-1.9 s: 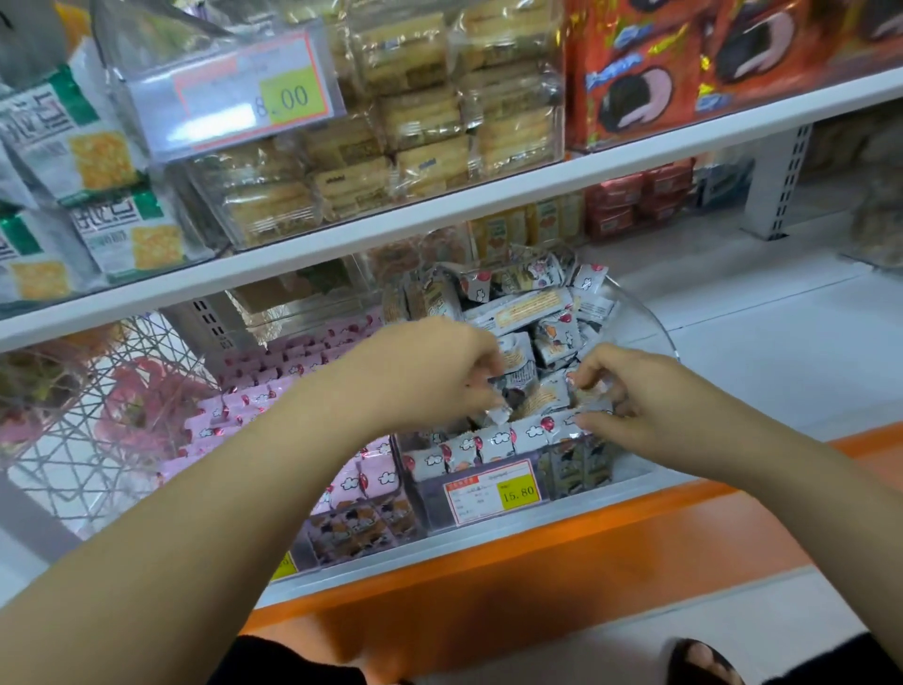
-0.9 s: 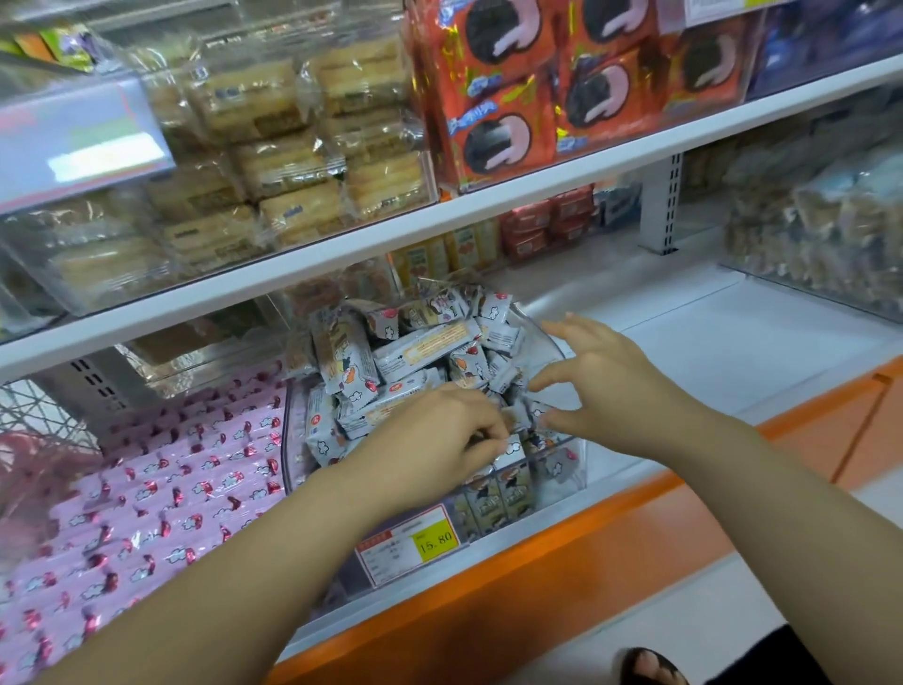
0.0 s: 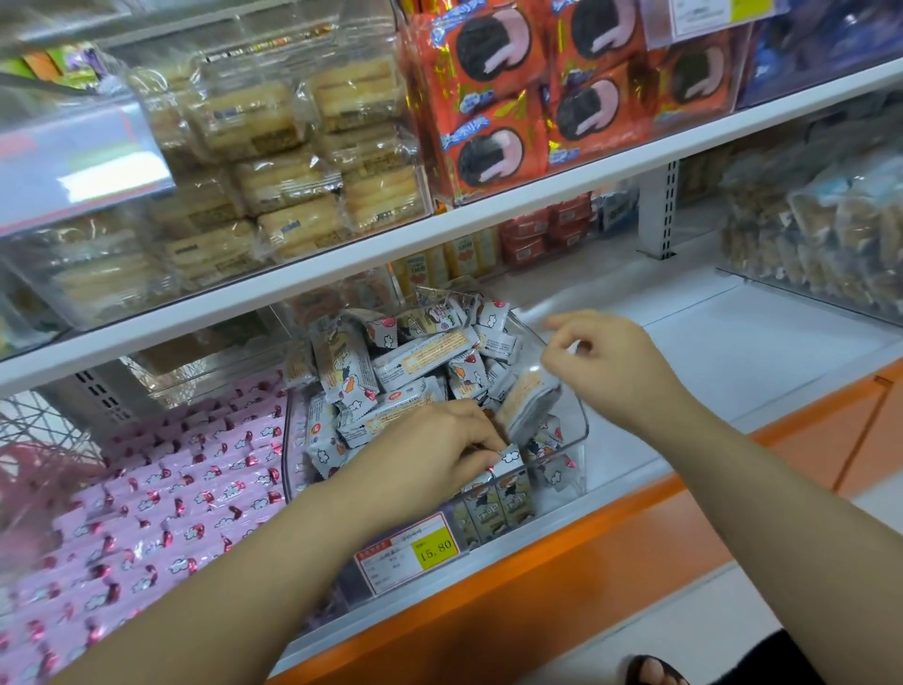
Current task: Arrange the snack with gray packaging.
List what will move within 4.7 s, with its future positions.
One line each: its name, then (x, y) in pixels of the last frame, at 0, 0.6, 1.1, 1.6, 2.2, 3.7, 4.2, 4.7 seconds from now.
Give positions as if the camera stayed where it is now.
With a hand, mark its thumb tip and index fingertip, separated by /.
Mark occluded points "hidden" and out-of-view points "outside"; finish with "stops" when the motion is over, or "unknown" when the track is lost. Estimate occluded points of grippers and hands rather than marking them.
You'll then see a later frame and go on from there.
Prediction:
gray snack packet: (526, 403) (544, 397) (596, 393) (627, 395) (616, 391) (539, 439) (545, 462) (550, 470)
left hand: (503, 454)/(508, 451) (503, 454)/(508, 451) (501, 450)/(531, 438) (559, 498)/(561, 469) (548, 519)/(550, 440) (546, 442)/(551, 391) (546, 431)/(521, 465) (487, 389)/(499, 381)
right hand: (544, 351)/(547, 372) (539, 372)/(538, 334) (565, 351)/(568, 350) (585, 356)/(593, 355) (582, 352)/(586, 347) (562, 361)/(567, 357) (556, 369)/(559, 366) (556, 376)/(557, 372)

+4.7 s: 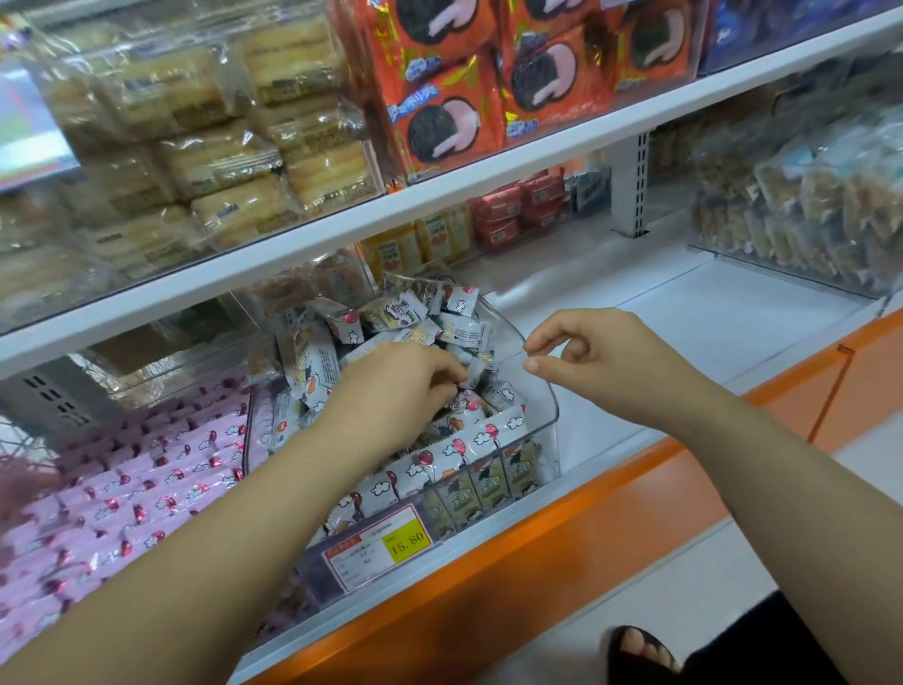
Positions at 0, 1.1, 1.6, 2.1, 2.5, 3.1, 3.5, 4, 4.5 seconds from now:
gray snack packet: hidden (482, 331) (524, 353) (528, 343) (523, 361) (525, 364) (515, 400) (535, 410) (537, 425)
gray snack packet: hidden hidden (473, 407) (468, 405) (424, 378) hidden hidden hidden hidden
left hand: (455, 376)/(469, 367) (477, 319)/(467, 328) (463, 409)/(486, 374) (456, 412)/(477, 380) (392, 395)/(418, 363) (530, 418)/(510, 412) (504, 423)/(500, 408) (538, 385)/(502, 410) (532, 397)/(508, 406)
right hand: (524, 359)/(525, 355) (505, 348)/(499, 289) (513, 352)/(498, 322) (519, 336)/(503, 304) (516, 355)/(502, 332) (514, 355)/(509, 334) (509, 397)/(490, 366) (534, 394)/(532, 345) (531, 418)/(523, 375)

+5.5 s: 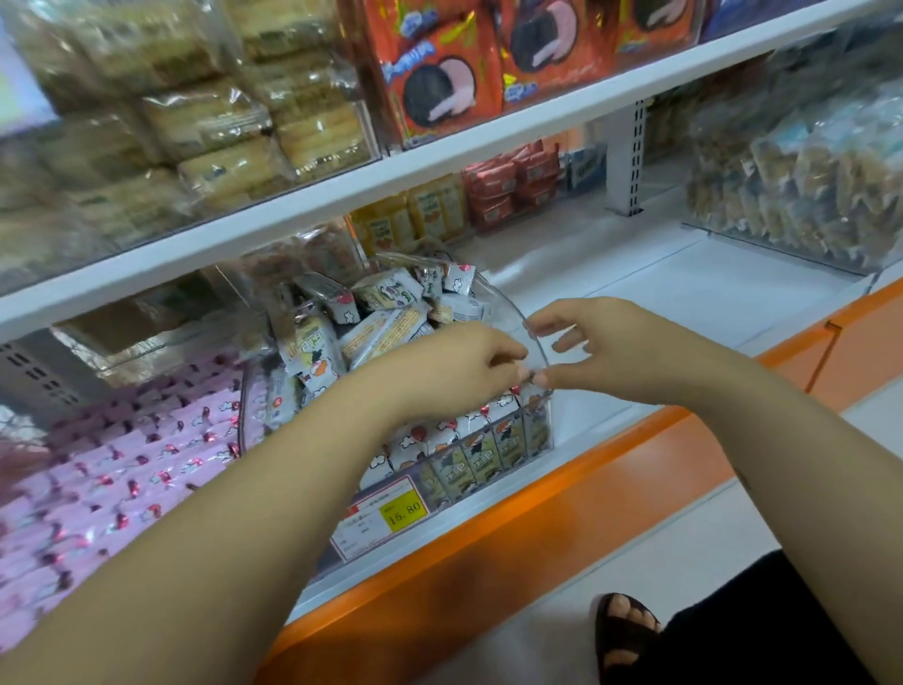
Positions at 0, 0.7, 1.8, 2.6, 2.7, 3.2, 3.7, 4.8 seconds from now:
gray snack packet: hidden (319, 446) (473, 370) (377, 398) (377, 398) (377, 398) (377, 398) hidden
gray snack packet: (316, 353) (316, 353) (316, 353) (302, 366) (301, 364) (440, 325) (441, 338) (253, 383)
left hand: (530, 366)/(514, 374) (279, 411)/(302, 390) (277, 420)/(300, 397) (231, 418)/(256, 398) (237, 418)/(261, 399) (239, 425)/(265, 405) stops
right hand: (524, 378)/(518, 322) (330, 447)/(337, 403) (497, 375)/(490, 352) (331, 391)/(314, 368) (340, 377)/(324, 363) (471, 304)/(462, 291) (474, 319)/(481, 300) (374, 255)/(391, 252)

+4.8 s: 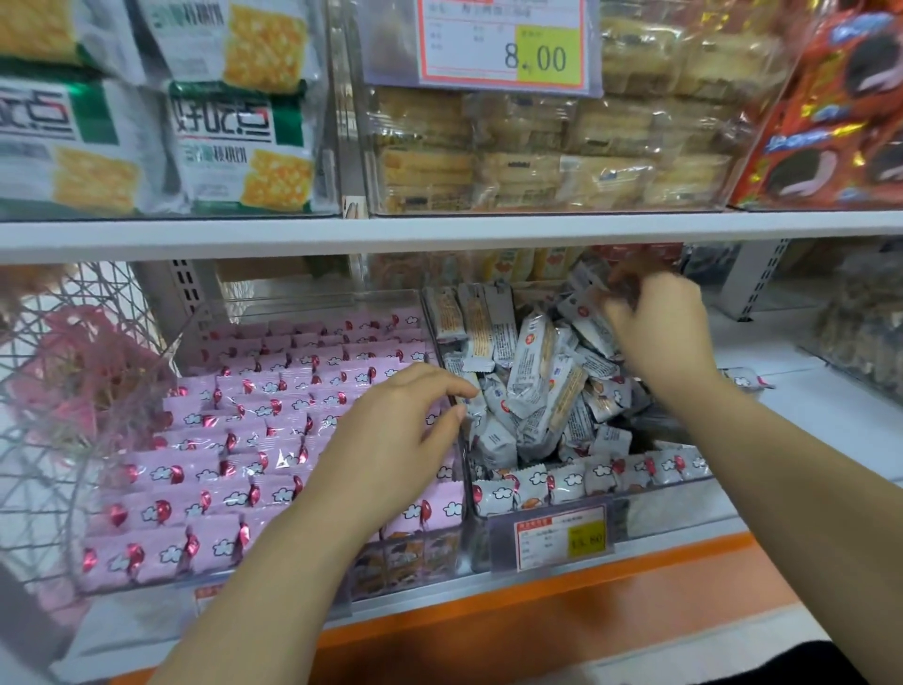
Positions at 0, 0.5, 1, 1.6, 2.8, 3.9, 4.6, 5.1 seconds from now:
gray snack packet: hidden hidden hidden hidden hidden (522, 361) (611, 315) (606, 311)
gray snack packet: hidden hidden hidden hidden hidden (501, 437) (501, 437) (486, 422)
gray snack packet: (531, 362) (531, 362) (530, 404) (574, 400) hidden hidden hidden hidden
right hand: (601, 286)/(610, 287) (551, 337)/(544, 308) (503, 451)/(497, 376) (573, 386)/(558, 360) (526, 372)/(506, 352) (538, 368)/(525, 346) (582, 320)/(577, 288) (483, 420)/(487, 452)

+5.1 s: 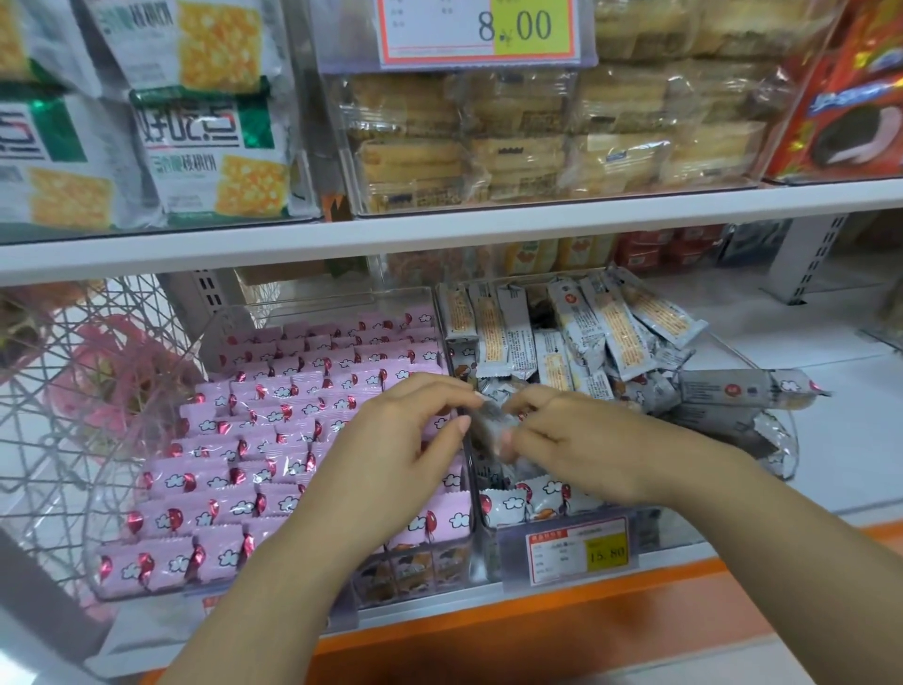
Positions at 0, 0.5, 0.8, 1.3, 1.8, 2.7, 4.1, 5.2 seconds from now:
gray snack packet: (497, 427) (521, 386) (477, 352) (446, 352) (461, 364) (477, 373) (553, 392) (506, 464)
left hand: (464, 417)/(495, 401) (519, 421)/(527, 343) (477, 364)/(465, 303) (451, 363)/(425, 304) (466, 372)/(438, 311) (480, 377)/(445, 298) (532, 408)/(529, 380) (491, 419)/(508, 412)
right hand: (492, 425)/(500, 457) (528, 365)/(516, 358) (552, 335)/(514, 360) (497, 568)/(474, 475) (485, 541)/(467, 473) (490, 543)/(473, 473) (579, 355)/(578, 343) (501, 450)/(554, 476)

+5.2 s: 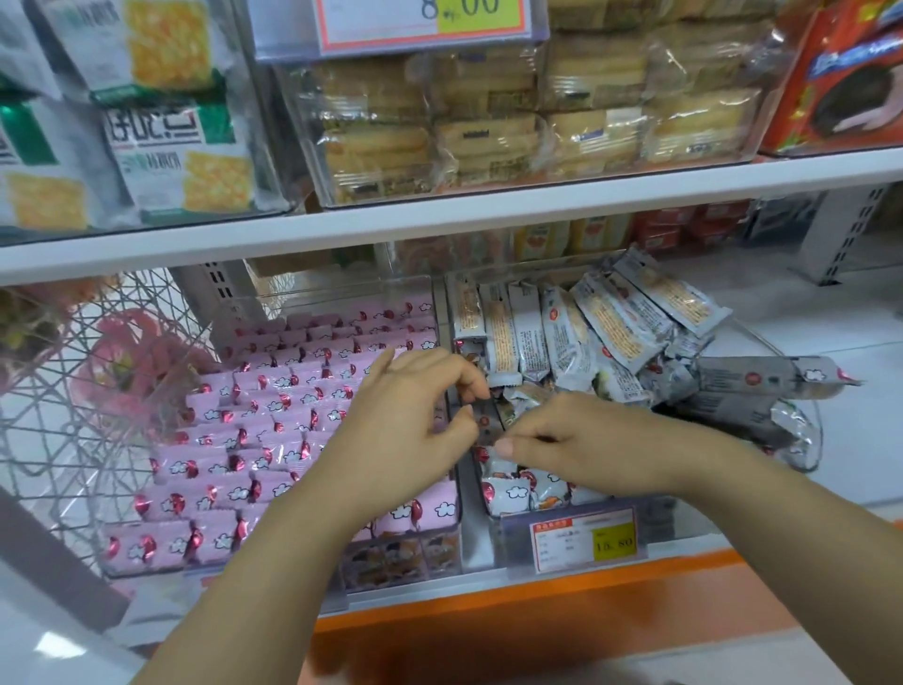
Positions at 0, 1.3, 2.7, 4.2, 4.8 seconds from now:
gray snack packet: (770, 376) (770, 376) hidden hidden (734, 403)
gray snack packet: hidden (622, 407) (633, 340) (525, 462) hidden
left hand: (475, 409)/(492, 403) (568, 447)/(572, 416) (600, 370)/(626, 298) (572, 417)/(587, 414) (678, 420)/(690, 398)
right hand: (489, 440)/(542, 467) (632, 404)/(606, 374) (664, 301)/(680, 293) (652, 395)/(627, 364) (755, 446)/(725, 373)

